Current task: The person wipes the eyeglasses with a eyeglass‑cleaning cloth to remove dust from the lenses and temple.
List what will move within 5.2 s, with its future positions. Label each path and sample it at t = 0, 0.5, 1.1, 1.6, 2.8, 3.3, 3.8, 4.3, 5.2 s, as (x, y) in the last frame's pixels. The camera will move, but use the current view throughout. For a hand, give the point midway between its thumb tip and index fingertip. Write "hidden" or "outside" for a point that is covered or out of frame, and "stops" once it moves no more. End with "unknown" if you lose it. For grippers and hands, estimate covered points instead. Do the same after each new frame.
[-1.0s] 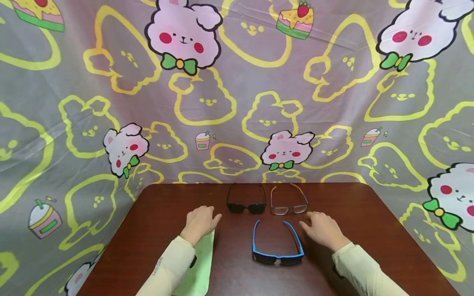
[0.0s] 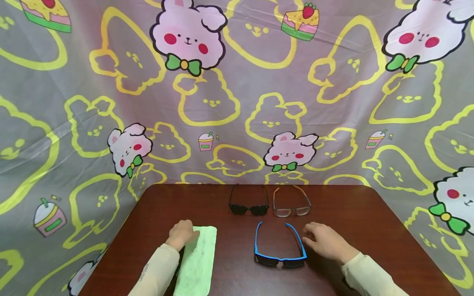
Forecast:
blue-framed sunglasses: (280, 261) (280, 261) (280, 261) (279, 260) (274, 257) (273, 251) (273, 238) (272, 226) (269, 217)
light green cleaning cloth: (196, 261) (199, 259) (198, 260) (198, 261) (200, 259) (203, 258) (210, 255) (222, 239) (238, 229)
left hand: (194, 236) (196, 231) (203, 234) (206, 236) (215, 235) (214, 234) (220, 229) (222, 217) (245, 220)
right hand: (303, 239) (306, 245) (305, 256) (302, 263) (296, 259) (297, 250) (297, 243) (296, 233) (293, 225)

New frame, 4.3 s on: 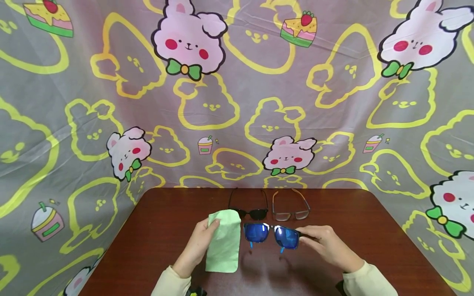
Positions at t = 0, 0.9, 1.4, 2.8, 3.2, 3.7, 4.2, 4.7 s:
blue-framed sunglasses: (272, 229) (269, 220) (269, 220) (269, 222) (269, 222) (268, 222) (270, 225) (274, 227)
light green cleaning cloth: (224, 241) (241, 228) (248, 224) (254, 232) stops
left hand: (222, 221) (245, 223) (247, 228) (255, 234) (257, 235) (260, 232) (262, 231) (266, 234)
right hand: (296, 236) (293, 228) (295, 228) (293, 229) (291, 230) (290, 231) stops

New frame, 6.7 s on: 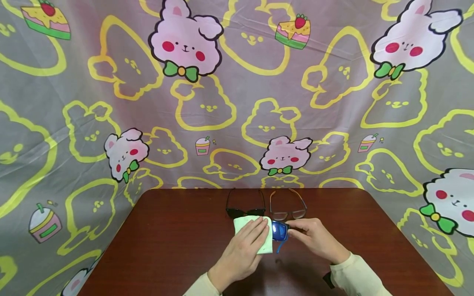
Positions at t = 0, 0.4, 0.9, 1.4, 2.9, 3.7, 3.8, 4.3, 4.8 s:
blue-framed sunglasses: (275, 228) (278, 230) (282, 232) (282, 232) (285, 233) (282, 233) (281, 233) (274, 228) (267, 223)
left hand: (264, 239) (268, 241) (274, 241) (277, 243) (279, 247) (275, 251) (274, 250) (266, 245) (255, 232)

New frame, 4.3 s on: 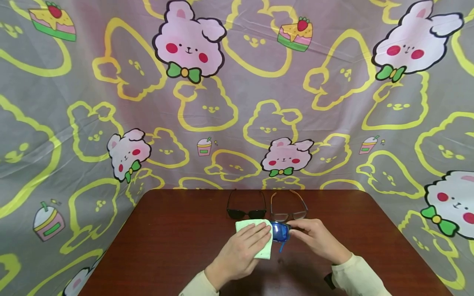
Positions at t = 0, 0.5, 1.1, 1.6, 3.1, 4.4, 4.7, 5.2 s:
blue-framed sunglasses: (276, 229) (268, 224) (268, 224) (269, 226) (271, 234) (275, 236) (274, 239) (274, 242)
light green cleaning cloth: (256, 237) (252, 232) (234, 250) (236, 249) (240, 248) (244, 244) stops
left hand: (267, 245) (257, 232) (244, 222) (244, 227) (247, 224) (249, 223) (241, 216) (243, 222)
right hand: (286, 229) (289, 228) (292, 230) (295, 232) (295, 225) (298, 226) stops

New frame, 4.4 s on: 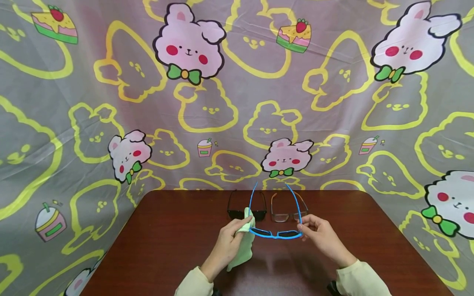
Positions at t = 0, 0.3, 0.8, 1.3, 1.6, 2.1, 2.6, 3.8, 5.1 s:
blue-framed sunglasses: (276, 236) (275, 239) (275, 242) (273, 243) (273, 245) (272, 244) (272, 245) (272, 247) (271, 251)
left hand: (249, 223) (241, 216) (243, 222) (243, 223) (243, 221) (249, 226) (249, 229) (246, 227) (246, 216)
right hand: (298, 226) (297, 227) (298, 228) (296, 230) (296, 231) (295, 231) (295, 232) (294, 233) (293, 237)

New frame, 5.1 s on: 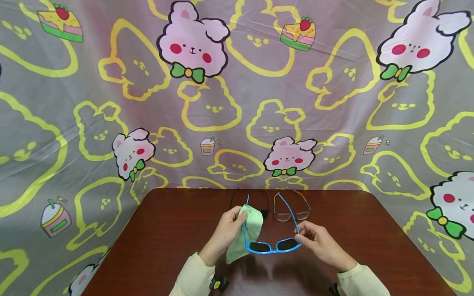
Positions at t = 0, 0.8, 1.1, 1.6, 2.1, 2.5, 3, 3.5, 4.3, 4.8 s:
blue-framed sunglasses: (273, 251) (274, 251) (275, 252) (276, 253) (276, 258) (278, 248) (279, 237) (278, 234) stops
light green cleaning cloth: (244, 234) (246, 231) (246, 230) (246, 229) (244, 223) (234, 229) (235, 233) (242, 231) (259, 227) (259, 225)
left hand: (248, 215) (250, 210) (249, 210) (246, 206) (240, 201) (232, 204) (236, 213) (244, 222) (255, 226) (255, 228)
right hand: (295, 237) (297, 238) (297, 240) (298, 240) (298, 241) (301, 238) (303, 230) (302, 228) stops

